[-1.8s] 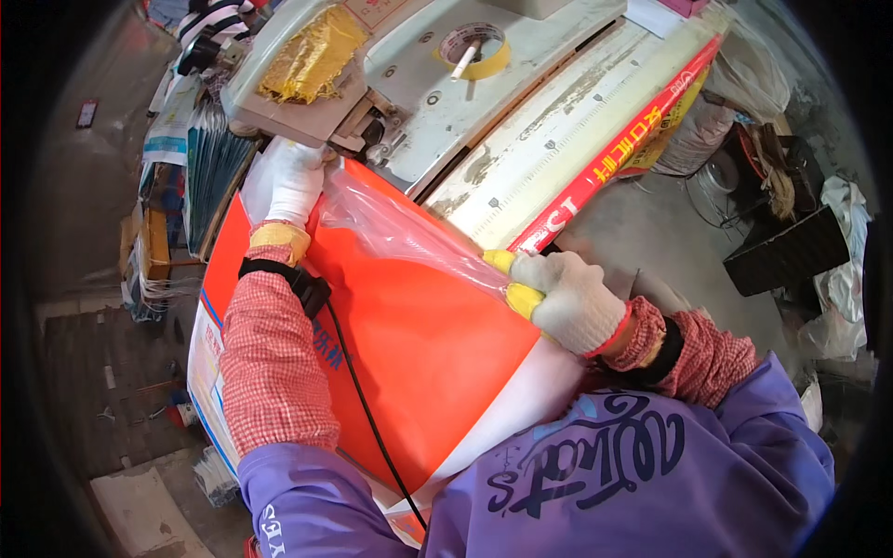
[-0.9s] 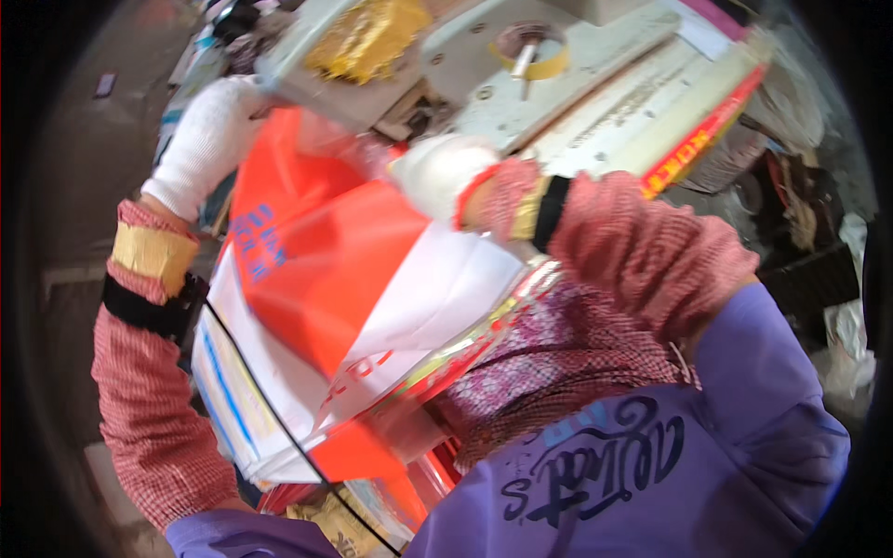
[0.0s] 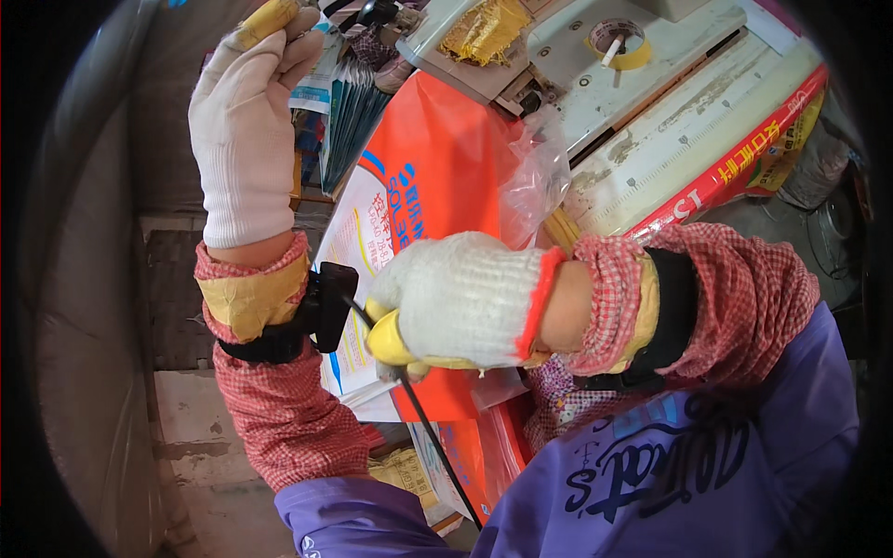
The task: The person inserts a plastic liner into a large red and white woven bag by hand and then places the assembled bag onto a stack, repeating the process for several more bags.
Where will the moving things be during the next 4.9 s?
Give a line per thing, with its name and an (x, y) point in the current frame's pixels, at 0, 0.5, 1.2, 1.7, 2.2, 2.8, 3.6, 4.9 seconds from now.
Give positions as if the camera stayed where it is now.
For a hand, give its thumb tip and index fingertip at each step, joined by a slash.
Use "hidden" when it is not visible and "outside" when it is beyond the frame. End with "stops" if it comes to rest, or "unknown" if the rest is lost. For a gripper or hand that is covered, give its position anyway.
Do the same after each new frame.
red and white woven bag with clear liner: (419, 209) (419, 209) (443, 148) (452, 199) (457, 234) (447, 177) (405, 172) (415, 209)
left hand: (263, 43)/(282, 10) (182, 30)/(189, 7) (606, 229)/(623, 168) (465, 358)/(429, 349) (561, 430)/(553, 417) (565, 340)/(536, 313) (334, 143)/(319, 122) (581, 291)/(573, 291)
right hand: (386, 352)/(406, 337) (485, 365)/(496, 359) (531, 121)/(520, 102) (547, 164)/(546, 155) (517, 241)/(520, 228) (519, 190)/(523, 184) (520, 194)/(522, 189) (553, 181)/(555, 174)

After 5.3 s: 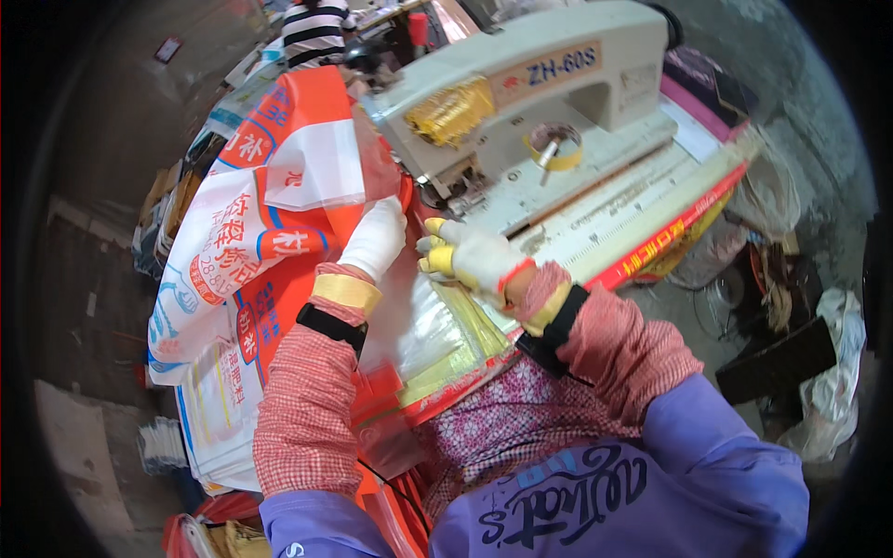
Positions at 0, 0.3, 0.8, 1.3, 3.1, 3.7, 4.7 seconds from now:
red and white woven bag with clear liner: (272, 216) (224, 269) (213, 348) (160, 354) outside (355, 544) (365, 539)
left hand: (401, 222)/(397, 222) (233, 351)/(230, 348) (247, 367)/(219, 341) (144, 365)/(130, 345) outside outside (333, 400)/(327, 406)
right hand: (425, 260)/(424, 228) (424, 240)/(414, 225) (413, 256)/(405, 233) (468, 279)/(467, 244) (310, 371)/(300, 363) (363, 444)/(367, 441) (361, 444)/(355, 436)

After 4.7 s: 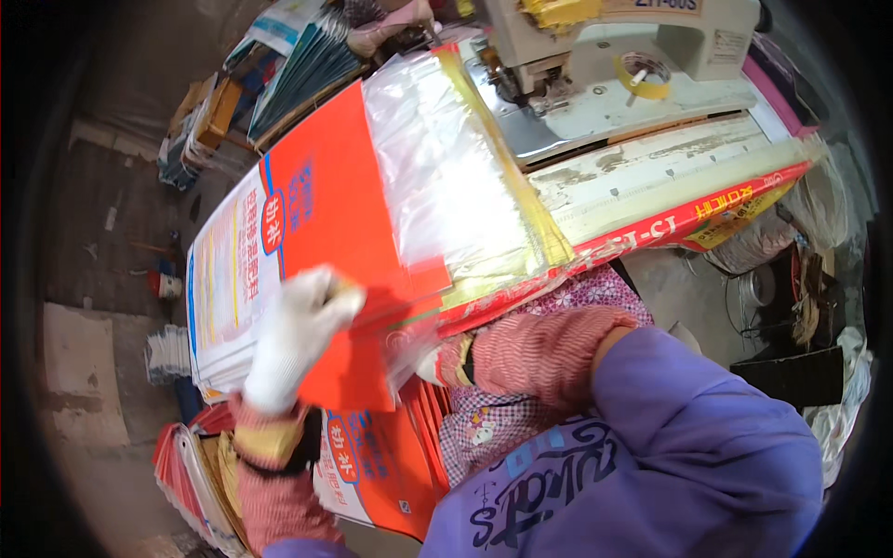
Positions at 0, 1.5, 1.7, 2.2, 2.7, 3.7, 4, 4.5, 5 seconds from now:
red and white woven bag with clear liner: (286, 230) (252, 256) (275, 297) (319, 321) (312, 304) (386, 281) (374, 279) (489, 292) (492, 273)
left hand: (353, 304)/(345, 311) (354, 334)/(348, 335) (407, 443)/(399, 440) (352, 163)/(362, 143) (288, 141)/(291, 135) outside outside (466, 98)/(470, 91) (466, 114)/(473, 111)
right hand: (372, 363)/(366, 355) (341, 155)/(335, 148) (339, 158)/(338, 144) (324, 258)/(337, 225) (340, 267)/(331, 248) (502, 191)/(496, 141) (468, 236)/(465, 223) (606, 277)/(596, 265) (612, 294)/(620, 302)

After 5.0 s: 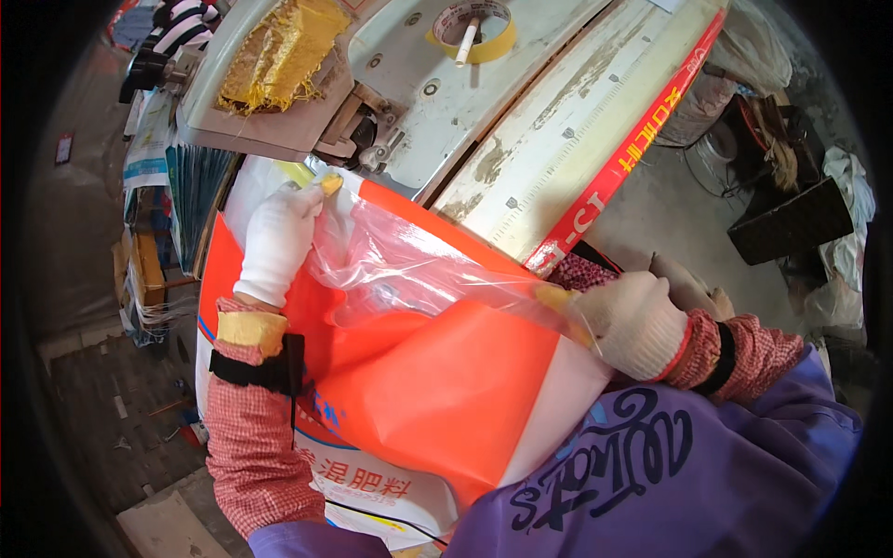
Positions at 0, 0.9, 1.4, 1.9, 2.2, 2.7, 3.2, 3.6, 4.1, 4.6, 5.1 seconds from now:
red and white woven bag with clear liner: (426, 377) (335, 356) (325, 335) (311, 332) (294, 340) (289, 307) (288, 280) (253, 313) (280, 350) (186, 270) (153, 361)
left hand: (317, 200)/(323, 189) (511, 297)/(508, 250) (460, 527)/(443, 524) (530, 517)/(492, 514) (486, 490)/(470, 494) (299, 453)/(273, 471) (395, 476)/(368, 477) (541, 411)/(537, 403) (525, 447)/(521, 441) (324, 198)/(322, 200) (197, 496)/(174, 500)
right hand: (562, 322)/(577, 314) (369, 192)/(355, 196) (352, 222)/(342, 215) (379, 252)/(383, 251) (356, 227)/(364, 231) (335, 277)/(340, 274) (351, 306)/(343, 311) (360, 271)/(351, 279) (399, 279)/(396, 273) (371, 233)/(351, 203) (296, 288)/(294, 282)

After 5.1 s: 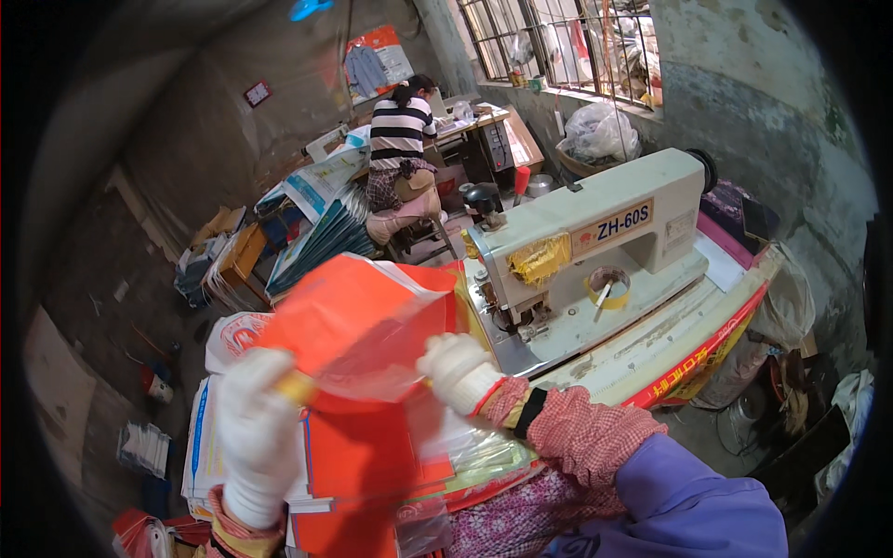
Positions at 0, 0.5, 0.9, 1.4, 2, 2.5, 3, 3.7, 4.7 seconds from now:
red and white woven bag with clear liner: (342, 321) (354, 309) (330, 363) (342, 463) (335, 513) (352, 532) (352, 523) (329, 532) outside
left hand: (304, 404)/(298, 386) (262, 338)/(258, 322) (244, 424)/(243, 419) (249, 515)/(252, 515) outside outside outside outside outside
right hand: (440, 369)/(438, 366) (495, 342)/(489, 329) (480, 408)/(468, 405) (454, 333)/(455, 300) (433, 389)/(415, 350) (485, 405)/(490, 393) (487, 466)/(466, 453) (493, 446)/(476, 443) (335, 534)/(344, 528)

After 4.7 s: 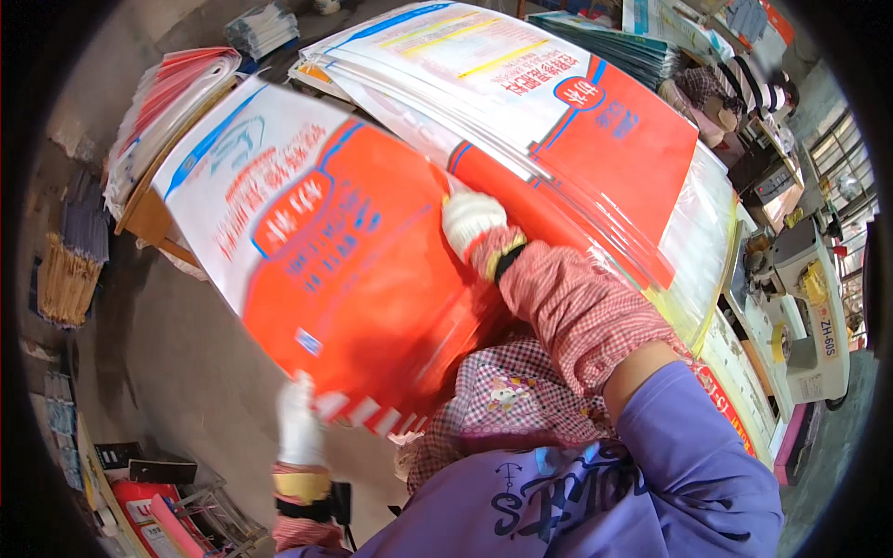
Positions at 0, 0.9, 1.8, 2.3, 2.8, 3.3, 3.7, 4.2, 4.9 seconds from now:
red and white woven bag with clear liner: (328, 251) (457, 276) (496, 294) stops
red and white woven bag with clear liner: (558, 105) (558, 105) (560, 103) (556, 101) (572, 97) (561, 101) (561, 151) (532, 129) (532, 151)
left hand: (305, 375)/(315, 373) (415, 364)/(386, 355) (676, 181)/(667, 182) (675, 174)/(666, 173) (689, 165)/(683, 169) (674, 165)/(660, 166) (702, 154)/(693, 152) (693, 138)/(685, 132) (739, 182)/(747, 183)
right hand: (447, 204)/(456, 209) (494, 285)/(494, 285) (699, 205)/(702, 210) (608, 243)/(607, 229) (537, 307)/(522, 297) (684, 189)/(682, 189) (709, 165)/(708, 179) (625, 158)/(623, 159) (664, 173)/(672, 156)

